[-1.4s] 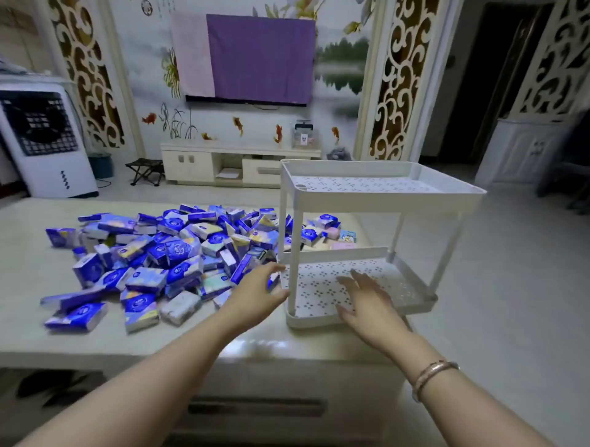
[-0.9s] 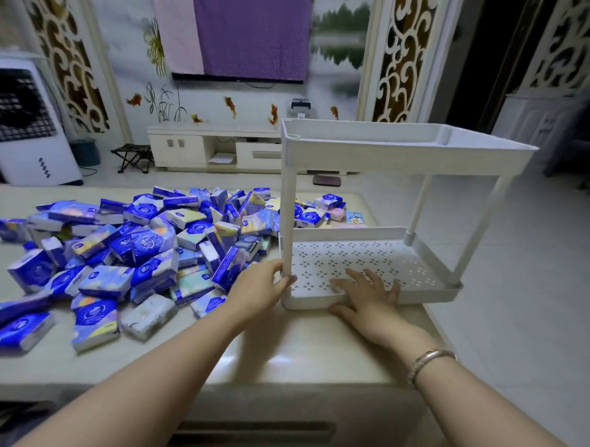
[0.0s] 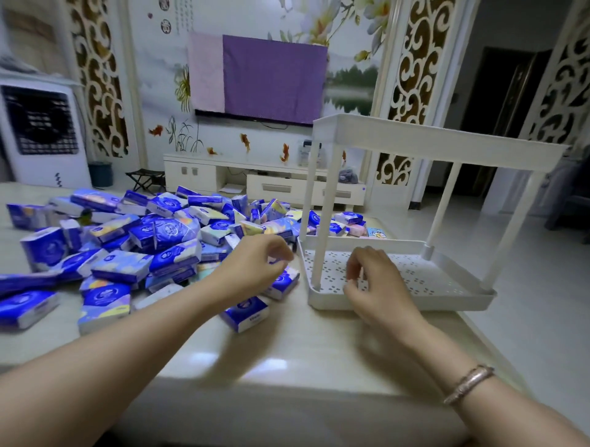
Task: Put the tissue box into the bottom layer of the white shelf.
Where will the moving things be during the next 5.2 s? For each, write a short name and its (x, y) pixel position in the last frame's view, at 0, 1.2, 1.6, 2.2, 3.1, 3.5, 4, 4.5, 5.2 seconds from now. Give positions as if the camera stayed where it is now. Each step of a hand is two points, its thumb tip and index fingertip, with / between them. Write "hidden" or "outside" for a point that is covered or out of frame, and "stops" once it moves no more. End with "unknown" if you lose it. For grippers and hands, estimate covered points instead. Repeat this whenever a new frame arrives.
bunch of blue tissue packs: hidden (233, 225) (220, 209) (230, 222) (305, 226) (377, 247) (331, 245) (326, 243) (325, 238)
left hand: (283, 260)/(293, 261) (243, 234)/(230, 221) (230, 206)/(219, 205) (222, 205)/(220, 206) (267, 193)/(289, 178) (330, 273)/(321, 267) (317, 272)/(316, 266) (303, 235)/(308, 232) (254, 254)/(277, 248)
right hand: (350, 282)/(349, 278) (241, 226)/(247, 225) (235, 214)/(241, 221) (256, 223)/(260, 206) (295, 242)/(302, 192) (372, 257)/(368, 218) (328, 254)/(328, 227) (325, 245)/(324, 217) (346, 246)/(336, 250)

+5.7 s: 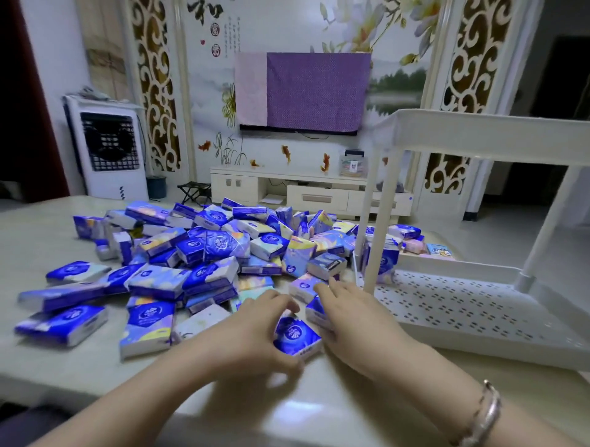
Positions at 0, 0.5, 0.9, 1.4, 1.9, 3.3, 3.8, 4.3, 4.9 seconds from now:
bunch of blue and white tissue packs: (300, 334) (284, 276) (248, 267) (205, 257) (289, 228) (401, 280) (387, 277) (390, 282) (390, 282)
left hand: (306, 359)/(305, 306) (292, 278)/(268, 268) (279, 272)/(240, 236) (229, 248)/(206, 240) (303, 214)/(279, 211) (380, 295)/(393, 269) (377, 298)/(395, 264) (339, 298)/(331, 266) (198, 307)/(195, 277)
right hand: (318, 314)/(314, 290) (313, 266)/(310, 258) (292, 240)/(270, 247) (223, 261)/(218, 234) (321, 232)/(304, 217) (398, 291)/(402, 270) (380, 298)/(374, 286) (408, 274)/(396, 269) (244, 315)/(244, 286)

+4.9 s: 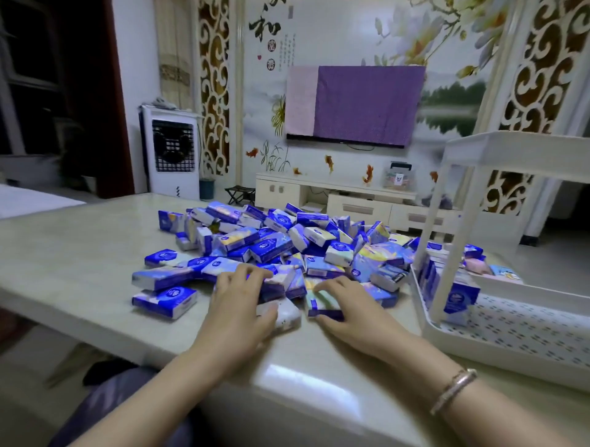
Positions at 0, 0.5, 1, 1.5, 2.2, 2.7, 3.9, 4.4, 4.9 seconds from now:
bunch of blue pastel tissue packs: hidden (349, 280) (363, 278) (364, 279) (434, 236) (542, 256) (471, 313) (467, 310) (468, 315)
left hand: (277, 300)/(274, 272) (282, 267)/(287, 258) (339, 278)/(357, 263) (317, 286)/(302, 266) (406, 208)/(443, 230) (583, 244)/(523, 233) (474, 332)/(472, 300) (464, 332)/(471, 305) (417, 305)/(411, 267)
right hand: (314, 312)/(312, 286) (348, 270)/(347, 261) (358, 267)/(360, 263) (360, 276)/(370, 260) (429, 244)/(459, 211) (543, 300)/outside (474, 339)/(475, 288) (467, 328)/(468, 325) (506, 309)/(500, 305)

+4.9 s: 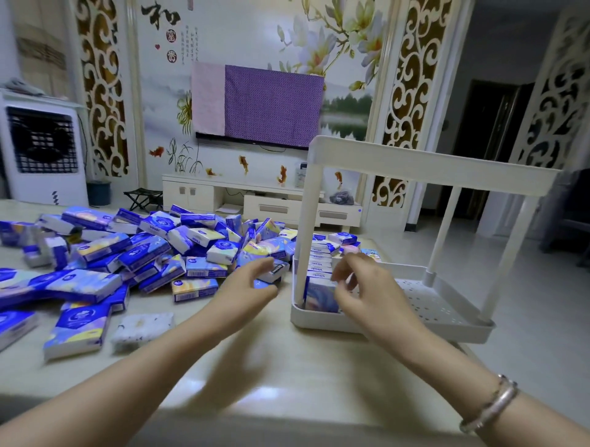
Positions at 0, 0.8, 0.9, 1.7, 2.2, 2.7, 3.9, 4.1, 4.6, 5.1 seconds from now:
bunch of blue and green tissue packs: hidden hidden hidden (192, 244) (192, 240) (246, 227) (346, 266) (345, 268) (345, 267) (343, 262)
left hand: (277, 290)/(278, 258) (172, 266)/(171, 256) (170, 267)/(170, 257) (195, 238)/(194, 222) (183, 222)/(189, 219) (220, 208)/(228, 181) (316, 232)/(325, 252) (320, 237)/(330, 246) (318, 241)/(313, 255) (248, 253)/(253, 240)
right hand: (339, 283)/(335, 280) (212, 278)/(206, 244) (210, 274)/(206, 245) (194, 247)/(195, 242) (204, 245)/(207, 219) (219, 251)/(248, 212) (347, 274)/(340, 261) (344, 281)/(337, 274) (349, 275)/(350, 270) (334, 262)/(320, 260)

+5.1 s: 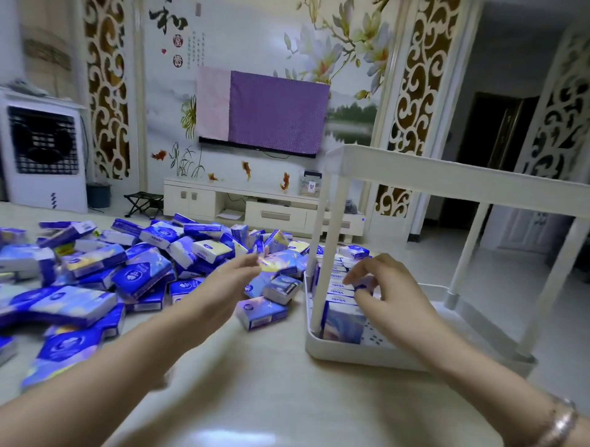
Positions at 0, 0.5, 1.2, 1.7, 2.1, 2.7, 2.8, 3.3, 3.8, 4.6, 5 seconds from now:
bunch of blue and orange tissue packs: (184, 290) (210, 301) (205, 311) (207, 310) (202, 284) (209, 257) (215, 243) (326, 215) (441, 254) (366, 299) (363, 296)
left hand: (259, 271)/(263, 255) (203, 310)/(204, 276) (203, 316)/(208, 292) (207, 327)/(210, 288) (210, 299)/(197, 278) (215, 251)/(235, 257) (213, 234)/(239, 245) (332, 192)/(363, 218) (391, 246)/(390, 286) (340, 337)/(348, 321) (340, 337)/(348, 319)
right hand: (359, 286)/(343, 283) (249, 306)/(243, 288) (224, 288)/(231, 262) (244, 279)/(233, 263) (250, 286)/(253, 266) (224, 219)/(233, 233) (243, 202)/(237, 219) (320, 263)/(334, 204) (437, 274)/(455, 248) (366, 320)/(367, 300) (358, 320)/(354, 301)

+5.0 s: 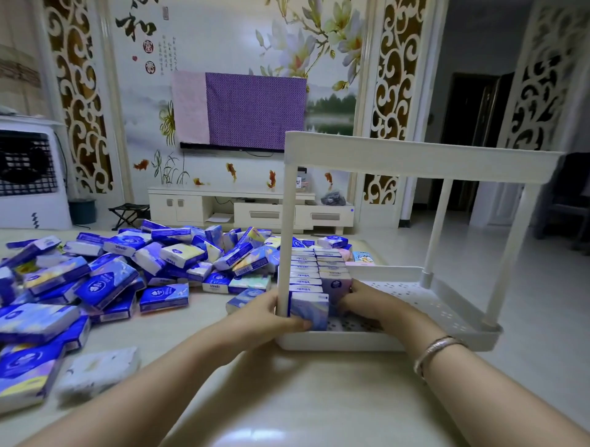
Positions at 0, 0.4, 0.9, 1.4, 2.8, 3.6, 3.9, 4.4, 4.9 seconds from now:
bunch of blue and orange tissue packs: (336, 284) (333, 272) (333, 272) (333, 272) (333, 272) (333, 272) (333, 272) (333, 272) hidden
bunch of blue and cream tissue packs: hidden hidden hidden (117, 276) (74, 273) (99, 278) (111, 275) (120, 272) (281, 263)
left hand: (307, 326)/(315, 308) (277, 314)/(260, 265) (117, 279)/(107, 255) (117, 292)/(109, 253) (69, 246)/(95, 259) (92, 255)/(116, 262) (102, 258)/(128, 265) (104, 253)/(150, 262) (216, 258)/(218, 265)
right hand: (330, 308)/(328, 290) (341, 286)/(330, 264) (186, 283)/(181, 262) (178, 268)/(176, 247) (93, 256)/(100, 243) (154, 232)/(149, 236) (130, 253)/(128, 250) (100, 296)/(117, 252) (276, 287)/(281, 237)

